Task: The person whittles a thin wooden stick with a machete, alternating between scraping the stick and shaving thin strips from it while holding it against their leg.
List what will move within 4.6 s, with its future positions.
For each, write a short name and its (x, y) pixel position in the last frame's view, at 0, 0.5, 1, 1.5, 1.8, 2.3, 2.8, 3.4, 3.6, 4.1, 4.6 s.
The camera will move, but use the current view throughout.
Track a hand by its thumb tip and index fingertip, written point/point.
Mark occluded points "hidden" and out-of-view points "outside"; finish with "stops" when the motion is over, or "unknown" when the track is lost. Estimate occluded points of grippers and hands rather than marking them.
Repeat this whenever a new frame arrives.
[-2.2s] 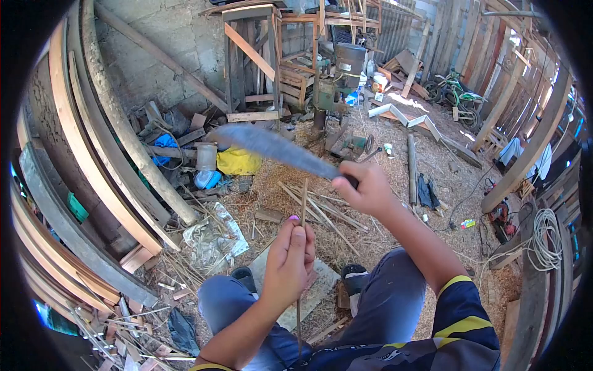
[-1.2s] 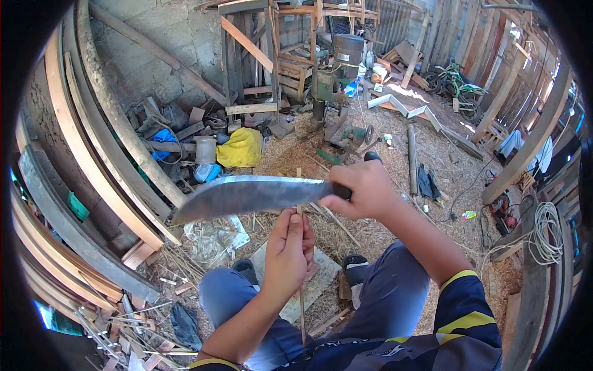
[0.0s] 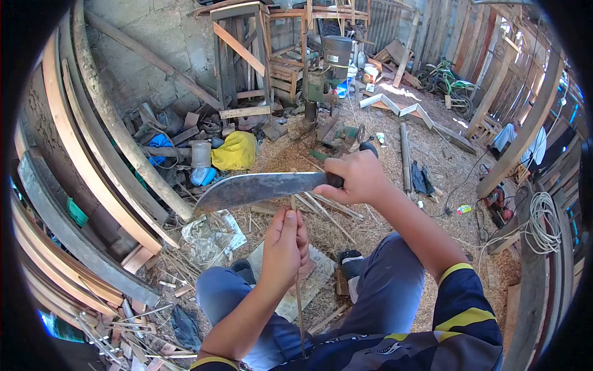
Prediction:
machete with black handle: (281, 185) (283, 171) (281, 187) (281, 190) (280, 203) (280, 193) (287, 158) (362, 184) (385, 218) (386, 233) (385, 236)
thin wooden stick: (296, 262) (297, 269) (300, 268) (303, 266) (302, 263) (301, 264) (304, 262) (330, 244) (362, 237) (383, 232) (380, 237)
left hand: (291, 211)/(299, 223) (290, 213)/(299, 228) (298, 217)/(307, 226) (303, 218)/(311, 224) (305, 218)/(311, 225) (305, 221)/(311, 225) (305, 220)/(315, 231) (336, 203)/(345, 207) (366, 217)/(369, 229) (384, 232)/(383, 237) (378, 245)/(378, 247)
right hand: (315, 192)/(333, 176) (319, 186)/(339, 175) (317, 197)/(339, 181) (321, 195)/(342, 180) (322, 207)/(343, 188) (325, 203)/(342, 186) (334, 181)/(347, 175) (404, 212)/(409, 203) (416, 230)/(421, 222) (411, 230)/(418, 232) (407, 229)/(419, 232)

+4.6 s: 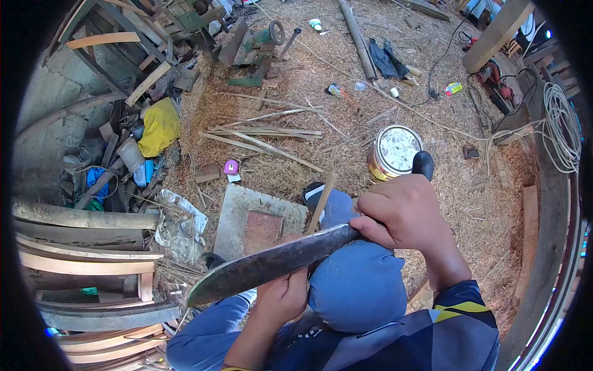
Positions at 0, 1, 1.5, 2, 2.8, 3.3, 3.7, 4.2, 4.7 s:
machete with black handle: (304, 251) (312, 241) (314, 246) (323, 235) (314, 244) (317, 241) (324, 229) (329, 239) (331, 240)
thin wooden stick: (308, 234) (314, 257) (316, 223) (306, 262) (311, 261) (306, 266) (303, 272) (308, 270) (310, 263)
left hand: (301, 257)/(309, 251) (310, 255)/(320, 262) (313, 250)/(313, 242) (310, 266)/(309, 263) (307, 264)/(313, 272) (301, 268)/(310, 276) (301, 280)/(305, 290) (308, 275)/(312, 275) (312, 272)/(313, 276)
right hand: (350, 222)/(379, 216) (366, 226)/(395, 219) (364, 228)/(393, 216) (379, 221)/(401, 214) (366, 231)/(395, 219) (375, 230)/(399, 221) (380, 228)/(402, 220) stops

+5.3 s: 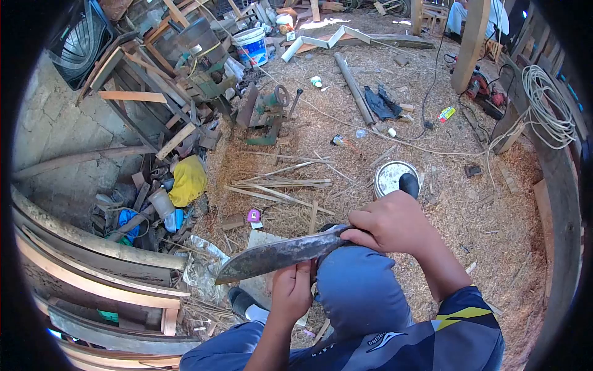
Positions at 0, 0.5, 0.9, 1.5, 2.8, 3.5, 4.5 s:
machete with black handle: (310, 247) (314, 242) (316, 237) (320, 234) (314, 244) (315, 245) (313, 197)
thin wooden stick: (309, 262) (309, 263) (307, 274) (314, 277) (317, 259) (310, 263) (250, 292)
left hand: (305, 255)/(315, 268) (306, 266)/(315, 280) (303, 278)/(312, 285) (310, 277)/(319, 286) (313, 255)/(320, 263) (306, 263)/(312, 270) (246, 284)/(257, 285)
right hand: (345, 237)/(367, 228) (354, 234)/(376, 228) (357, 232)/(378, 226) (359, 233)/(379, 229) (352, 236)/(374, 229) (352, 236)/(374, 229) (357, 220)/(368, 223)

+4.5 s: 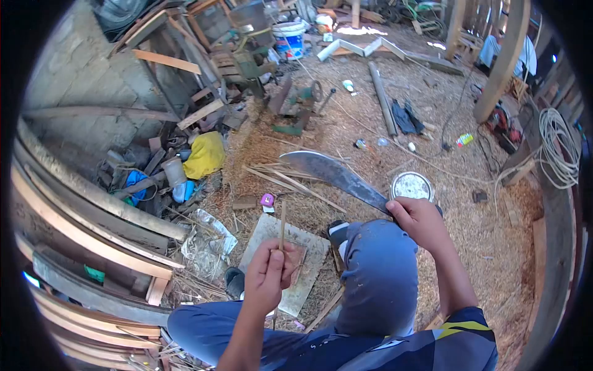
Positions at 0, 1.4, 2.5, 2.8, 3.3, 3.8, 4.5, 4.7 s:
machete with black handle: (350, 181) (195, 128) (226, 95) (279, 86) (224, 107) (243, 98) (309, 139) (321, 189)
thin wooden stick: (280, 260) (229, 268) (228, 262) (238, 267) (232, 261) (241, 259) (257, 235) (276, 226)
left hand: (278, 250)/(287, 254) (230, 264)/(243, 264) (216, 258)/(242, 257) (223, 269)/(250, 272) (228, 262)/(251, 272) (237, 262)/(256, 273) (252, 249)/(263, 255) (270, 242)/(281, 243)
right hand: (387, 207)/(393, 213) (210, 198)/(223, 199) (230, 175)/(230, 172) (254, 150)/(247, 147) (219, 176)/(234, 179) (228, 167)/(254, 167) (346, 174)/(349, 204) (365, 211)/(375, 216)

